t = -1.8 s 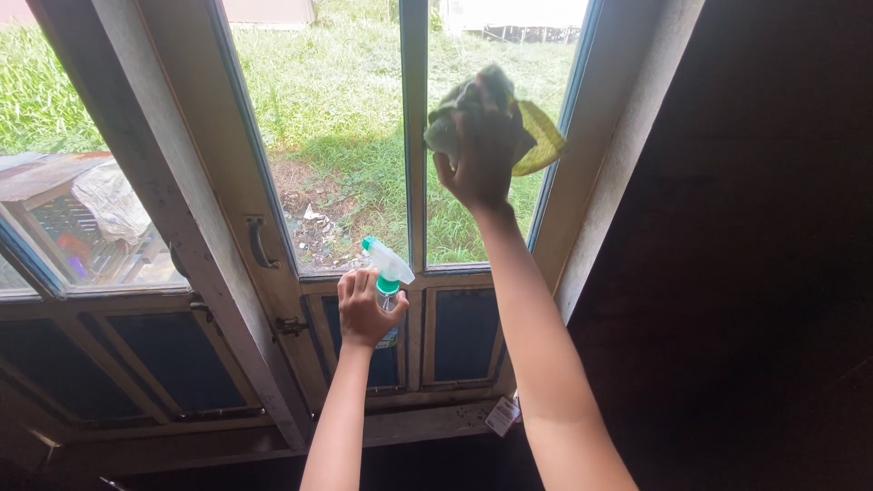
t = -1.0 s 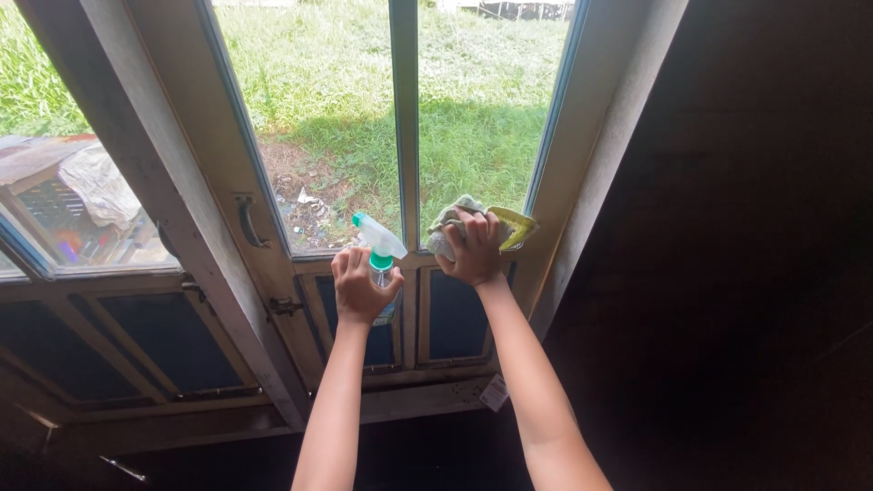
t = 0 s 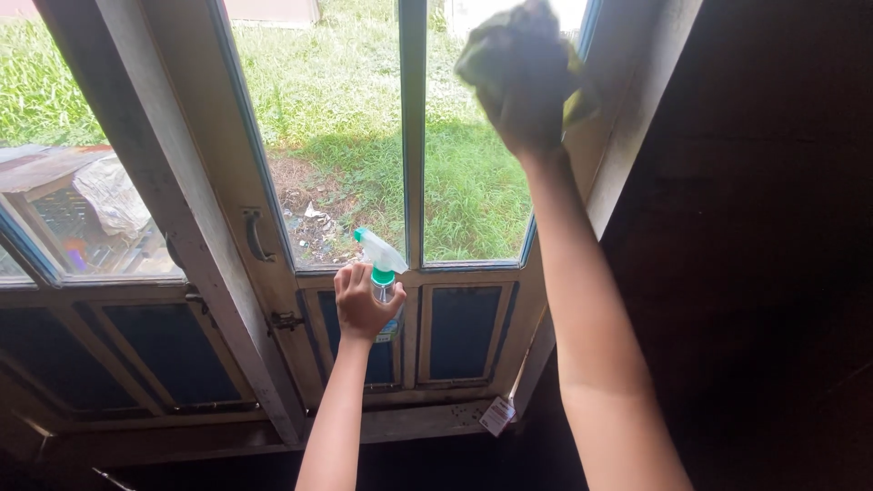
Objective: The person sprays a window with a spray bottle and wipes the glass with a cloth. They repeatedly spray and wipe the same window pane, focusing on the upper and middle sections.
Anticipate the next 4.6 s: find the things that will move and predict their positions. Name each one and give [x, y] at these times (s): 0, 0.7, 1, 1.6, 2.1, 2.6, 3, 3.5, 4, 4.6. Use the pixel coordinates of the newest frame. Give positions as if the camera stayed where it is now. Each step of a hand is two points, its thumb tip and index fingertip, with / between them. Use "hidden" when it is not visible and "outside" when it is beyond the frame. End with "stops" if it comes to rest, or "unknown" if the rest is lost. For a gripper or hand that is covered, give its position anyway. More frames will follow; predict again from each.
yellow-green cleaning cloth: [522, 61] [501, 151] [479, 214] [491, 186] [513, 37] [483, 142] [478, 211] [483, 233] [494, 92] [474, 105]
right hand: [475, 59]/[470, 60] [461, 162]/[483, 127] [450, 230]/[460, 205] [446, 209]/[456, 174] [453, 45]/[487, 4] [449, 159]/[456, 120] [441, 232]/[447, 203] [451, 268]/[446, 247] [442, 127]/[441, 101] [421, 124]/[432, 92]

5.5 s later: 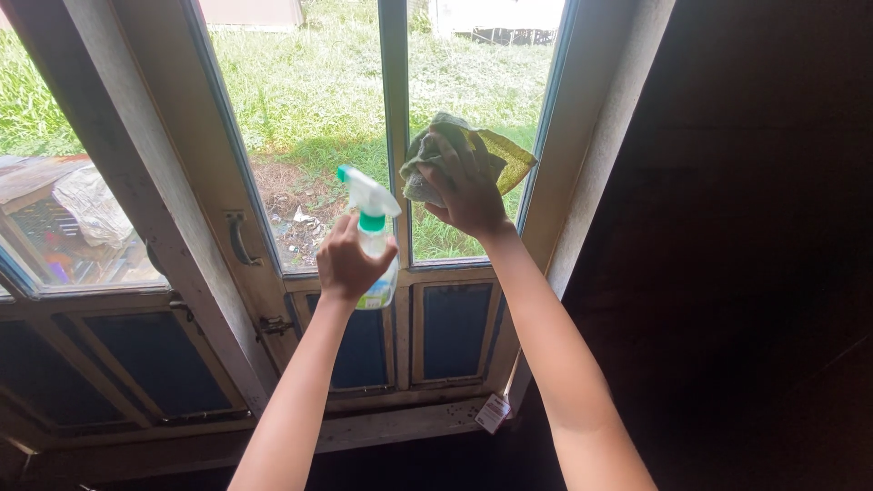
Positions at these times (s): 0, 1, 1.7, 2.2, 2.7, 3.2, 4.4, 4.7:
clear spray bottle with white and green nozzle: [371, 241] [361, 192] [354, 176] [351, 170] [350, 176] [348, 168] stops
yellow-green cleaning cloth: [461, 160] [461, 164] [463, 173] [482, 55] [458, 120] [456, 135] [451, 159] [455, 143]
left hand: [391, 241]/[368, 227] [383, 169]/[352, 166] [381, 151]/[354, 147] [371, 135]/[348, 138] [373, 137]/[348, 139] [369, 130]/[346, 131] stops
right hand: [426, 198]/[416, 162] [429, 203]/[417, 167] [430, 208]/[421, 185] [435, 96]/[421, 56] [414, 160]/[410, 131] [412, 175]/[406, 144] [412, 210]/[402, 178] [423, 202]/[406, 165]

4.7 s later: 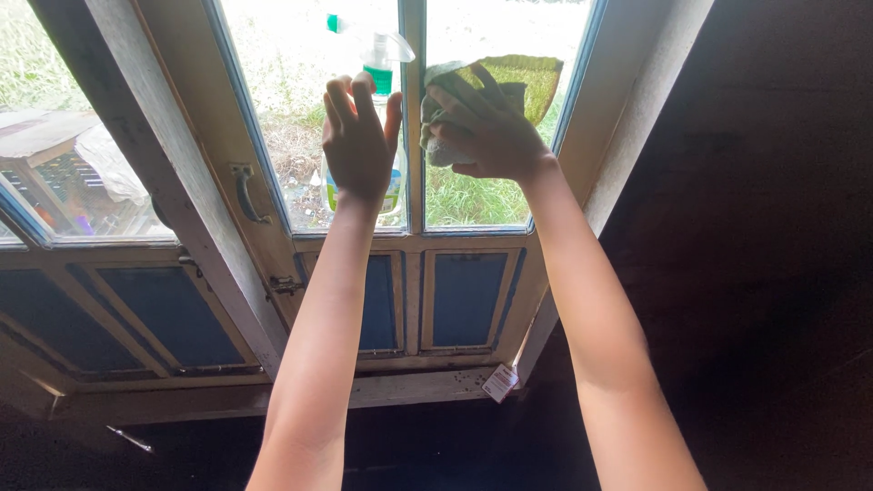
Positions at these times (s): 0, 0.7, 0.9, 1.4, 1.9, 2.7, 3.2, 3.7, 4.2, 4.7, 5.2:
clear spray bottle with white and green nozzle: [368, 124] [366, 128] [365, 128] [365, 131] [365, 136] [363, 174] [367, 173] [363, 171] [366, 178] stops
yellow-green cleaning cloth: [487, 105] [483, 100] [478, 126] [487, 85] [492, 73] [482, 177] [483, 183] [509, 24] [496, 79] [486, 165] [482, 178]
left hand: [395, 87]/[366, 85] [390, 88]/[365, 86] [390, 87]/[365, 87] [390, 90]/[365, 89] [390, 99]/[363, 99] [383, 146]/[348, 140] [391, 150]/[355, 140] [380, 148]/[353, 145] [384, 157]/[355, 153] stops
right hand: [449, 169]/[434, 128] [430, 134]/[429, 109] [430, 172]/[429, 140] [438, 117]/[425, 95] [431, 94]/[449, 55] [432, 212]/[449, 180] [445, 221]/[448, 191] [459, 70]/[447, 18] [437, 92]/[464, 53] [437, 191]/[455, 156] [436, 212]/[449, 172]

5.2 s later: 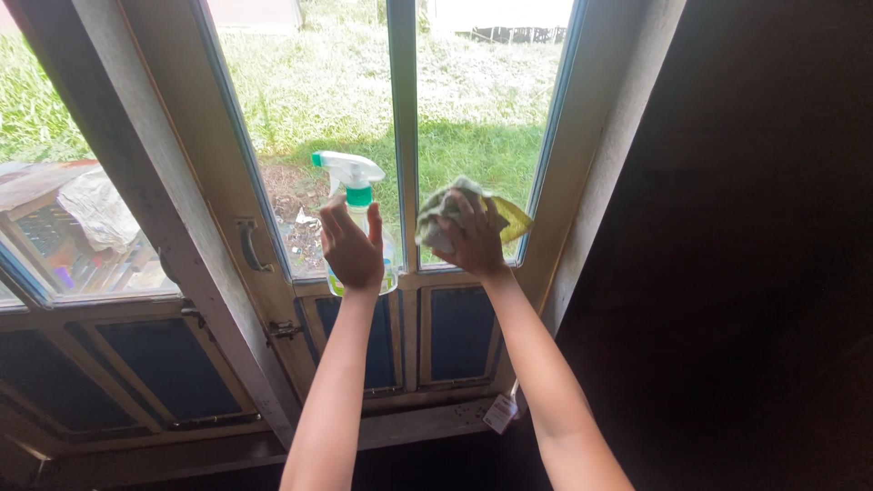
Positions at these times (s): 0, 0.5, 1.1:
yellow-green cleaning cloth: [468, 215] [483, 95] [473, 175]
right hand: [425, 250]/[436, 212] [426, 112]/[439, 76] [426, 190]/[442, 160]

